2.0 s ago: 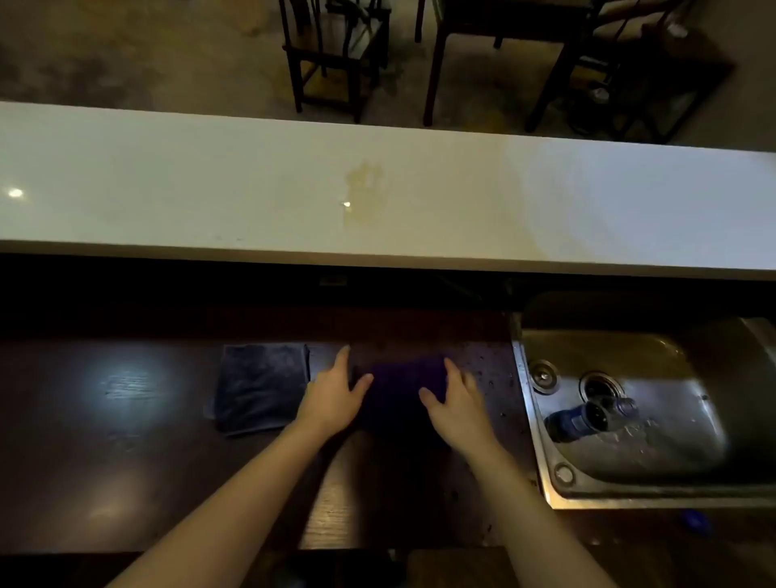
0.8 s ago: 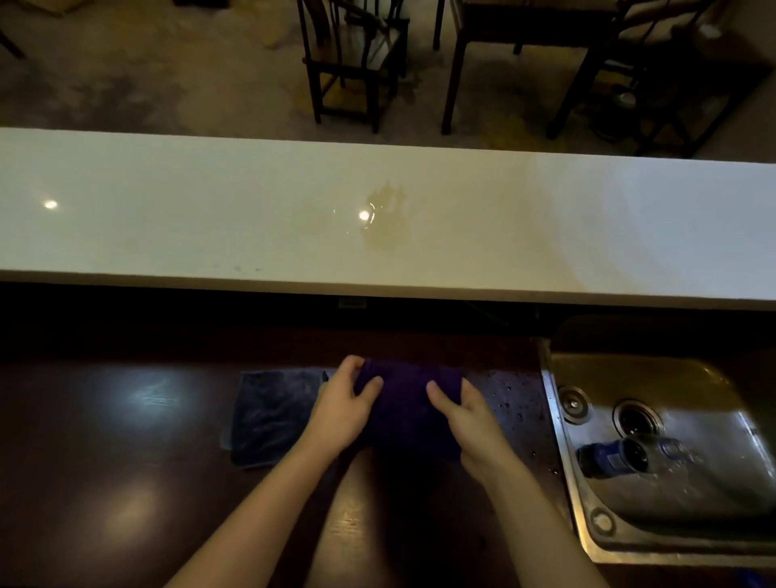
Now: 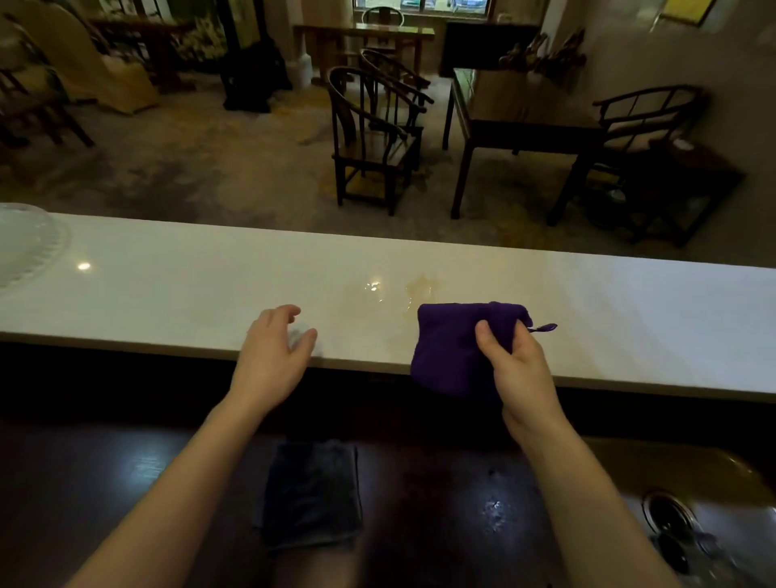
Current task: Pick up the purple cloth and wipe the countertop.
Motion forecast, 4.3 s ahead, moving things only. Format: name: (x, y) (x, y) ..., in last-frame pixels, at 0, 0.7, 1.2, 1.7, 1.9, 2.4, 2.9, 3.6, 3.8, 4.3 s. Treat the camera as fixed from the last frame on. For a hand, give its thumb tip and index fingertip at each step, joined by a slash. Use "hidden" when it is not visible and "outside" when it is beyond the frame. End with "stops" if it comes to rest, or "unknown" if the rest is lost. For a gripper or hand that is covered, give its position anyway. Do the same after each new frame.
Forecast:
purple cloth: (467, 349) (480, 323) (357, 313) (395, 299) (476, 292) (470, 280) (384, 267) (411, 287) (469, 288) (436, 289)
left hand: (310, 333)/(297, 313) (292, 347)/(284, 334) stops
right hand: (479, 322)/(474, 311) (449, 338)/(452, 335) (319, 337)/(325, 329) (375, 334)/(370, 310) (448, 312)/(446, 304) (432, 283)/(434, 282) (347, 277)/(348, 277) (384, 313)/(383, 304) (440, 305)/(440, 300) (398, 299)/(400, 293)

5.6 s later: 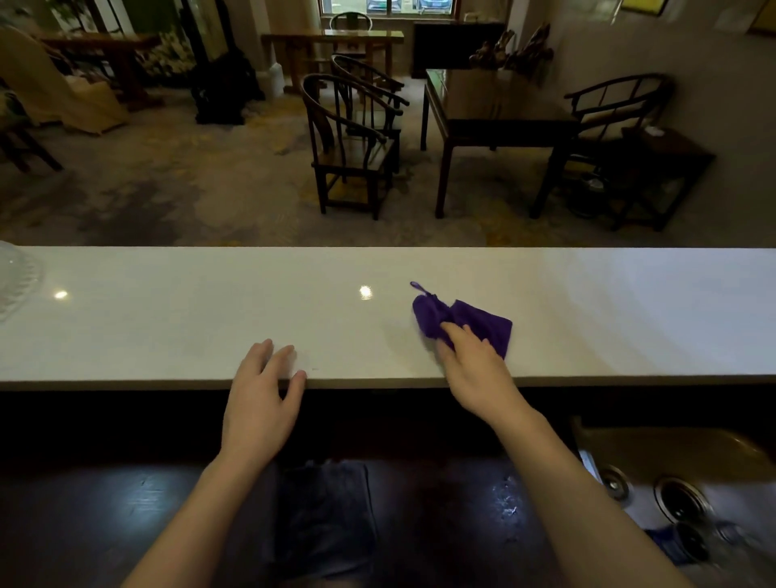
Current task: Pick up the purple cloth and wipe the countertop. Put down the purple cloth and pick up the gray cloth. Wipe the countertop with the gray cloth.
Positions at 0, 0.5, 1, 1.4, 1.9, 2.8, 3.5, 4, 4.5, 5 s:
purple cloth: (464, 326) (462, 404) (480, 500) (475, 536) (468, 536) (441, 552) stops
gray cloth: (324, 520) (324, 520) (324, 520) (324, 520) (324, 520) (326, 527) (342, 437) (439, 356) (513, 324) (365, 345)
left hand: (299, 376)/(292, 355) (364, 361)/(427, 386) (432, 466)/(423, 430) (431, 530)/(423, 479) (413, 527)/(397, 485) (303, 504)/(302, 508) (308, 404)/(308, 387) (298, 368)/(283, 350) (297, 388)/(287, 368) (290, 392)/(277, 363)
right hand: (440, 341)/(435, 330) (480, 342)/(450, 336) (478, 468)/(467, 442) (483, 530)/(493, 495) (486, 519)/(502, 489) (321, 506)/(340, 505) (356, 413)/(342, 403) (463, 326)/(441, 321) (493, 356)/(492, 317) (338, 379)/(333, 333)

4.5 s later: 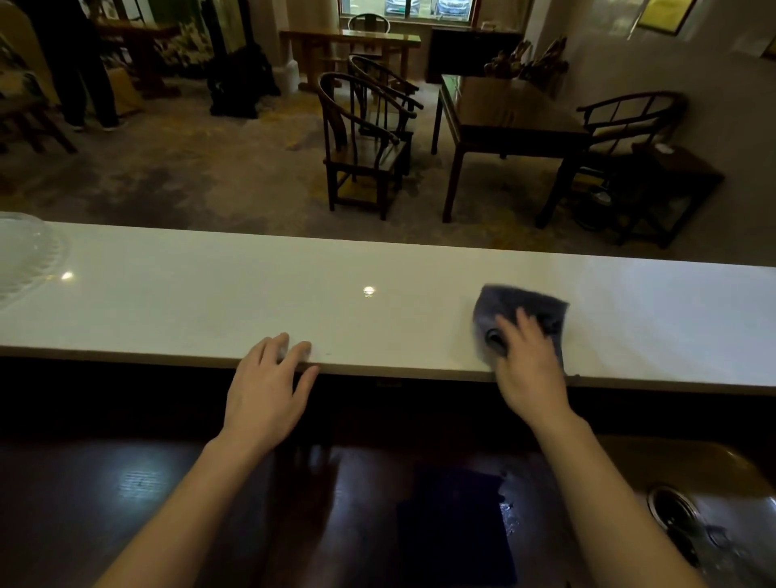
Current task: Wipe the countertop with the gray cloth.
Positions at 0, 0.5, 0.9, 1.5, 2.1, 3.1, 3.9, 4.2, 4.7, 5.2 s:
gray cloth: (521, 323) (370, 327) (348, 320) (505, 297) (401, 271) (463, 302) (342, 288) (349, 312) (442, 323) (395, 380)
left hand: (311, 370)/(301, 351) (304, 374)/(292, 346) (301, 378)/(287, 350) (302, 374)/(287, 351) (300, 376)/(290, 339) (292, 382)/(288, 344) (294, 385)/(288, 340) (296, 385)/(289, 340) (319, 374)/(305, 339) (359, 316)/(384, 322)
right hand: (501, 351)/(501, 314) (350, 365)/(347, 320) (352, 368)/(331, 326) (499, 324)/(496, 289) (378, 286)/(382, 266) (460, 338)/(455, 302) (324, 327)/(315, 296) (356, 361)/(330, 324) (447, 339)/(437, 328) (431, 311)/(403, 314)

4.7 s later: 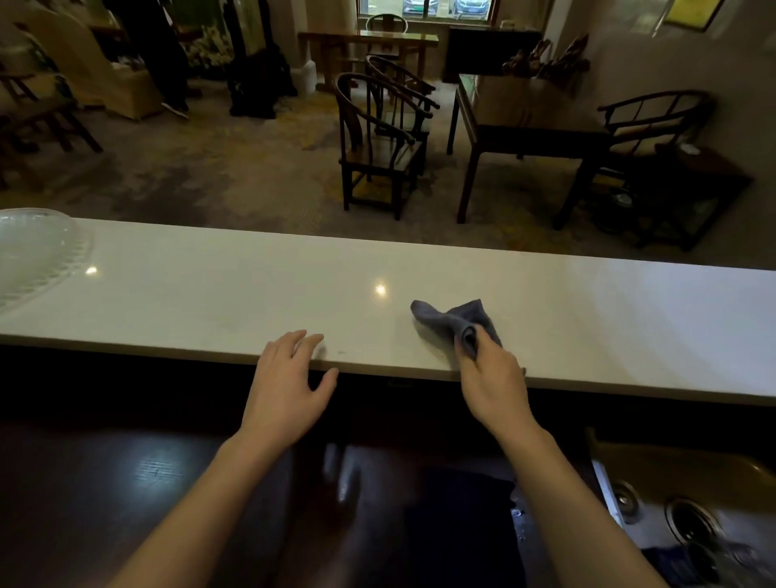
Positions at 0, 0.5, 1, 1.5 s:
gray cloth: (458, 325) (414, 361) (368, 476) (354, 525)
left hand: (332, 372)/(319, 338) (373, 315)/(398, 322) (340, 442)/(343, 439) (331, 501)/(323, 497)
right hand: (461, 341)/(450, 330) (447, 312)/(417, 314) (393, 453)/(389, 443) (379, 521)/(384, 513)

